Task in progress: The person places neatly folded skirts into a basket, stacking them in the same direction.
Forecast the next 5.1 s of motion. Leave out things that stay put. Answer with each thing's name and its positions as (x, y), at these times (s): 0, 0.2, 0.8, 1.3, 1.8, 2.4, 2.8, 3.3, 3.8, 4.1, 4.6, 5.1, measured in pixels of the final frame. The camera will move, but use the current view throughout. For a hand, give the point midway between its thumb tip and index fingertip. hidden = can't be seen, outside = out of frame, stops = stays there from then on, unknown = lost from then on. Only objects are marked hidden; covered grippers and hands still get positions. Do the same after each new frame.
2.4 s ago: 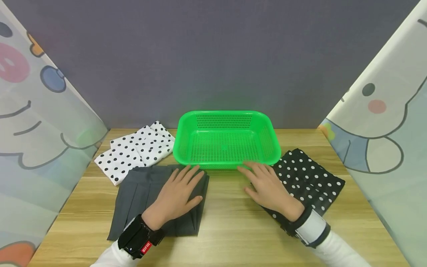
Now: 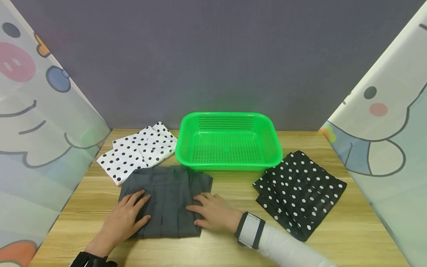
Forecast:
dark gray pleated skirt: (166, 202) (167, 202) (177, 205) (186, 208) (198, 209) (213, 208) (217, 208) (226, 207) (233, 206) (235, 206) (230, 208) (228, 208)
left hand: (145, 211) (148, 212) (160, 215) (164, 215) (173, 217) (192, 217) (198, 217) (209, 215) (217, 215) (219, 216) (211, 216) (202, 212)
right hand: (188, 220) (190, 220) (202, 221) (209, 218) (214, 217) (230, 215) (236, 213) (246, 212) (254, 211) (255, 212) (248, 214) (261, 207)

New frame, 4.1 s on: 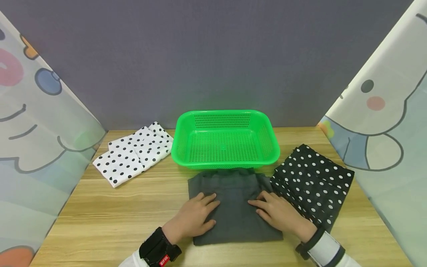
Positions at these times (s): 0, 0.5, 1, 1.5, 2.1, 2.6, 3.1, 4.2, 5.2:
dark gray pleated skirt: (233, 205) (227, 207) (226, 208) (226, 208) (227, 207) (227, 207) (226, 209) (234, 205) (231, 158)
left hand: (217, 216) (209, 217) (200, 212) (189, 208) (195, 211) (196, 208) (194, 208) (192, 212) (194, 160)
right hand: (253, 210) (247, 213) (259, 206) (262, 205) (252, 207) (250, 206) (253, 207) (270, 209) (263, 158)

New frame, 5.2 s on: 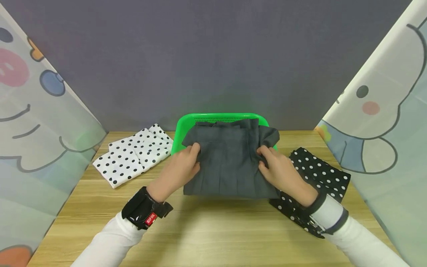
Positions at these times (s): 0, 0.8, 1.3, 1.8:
dark gray pleated skirt: (230, 159) (230, 138) (230, 136) (228, 134)
left hand: (194, 159) (201, 132) (204, 129) (206, 127)
right hand: (261, 159) (255, 135) (252, 131) (248, 128)

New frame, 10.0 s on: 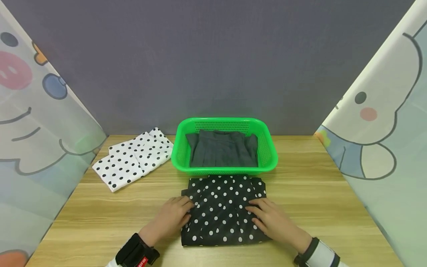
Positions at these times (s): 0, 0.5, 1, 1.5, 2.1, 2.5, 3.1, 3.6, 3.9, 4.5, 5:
black skirt with white polka dots: (225, 211) (225, 210) (226, 211) (226, 210) (227, 210) (226, 210) (227, 213) (230, 206) (228, 194) (228, 172) (226, 154)
left hand: (190, 215) (190, 213) (190, 212) (194, 214) (195, 213) (194, 214) (191, 219) (190, 213) (189, 201) (191, 177) (191, 156)
right hand: (250, 219) (255, 210) (260, 206) (257, 207) (255, 206) (255, 208) (258, 211) (264, 206) (263, 194) (261, 170) (258, 149)

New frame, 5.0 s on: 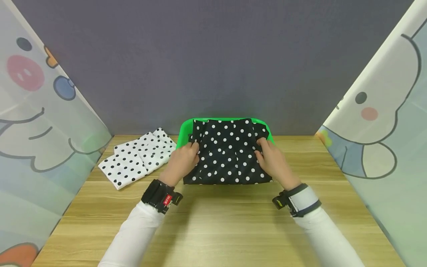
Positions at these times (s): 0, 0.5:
black skirt with white polka dots: (227, 152) (227, 140)
left hand: (193, 154) (196, 137)
right hand: (258, 148) (257, 135)

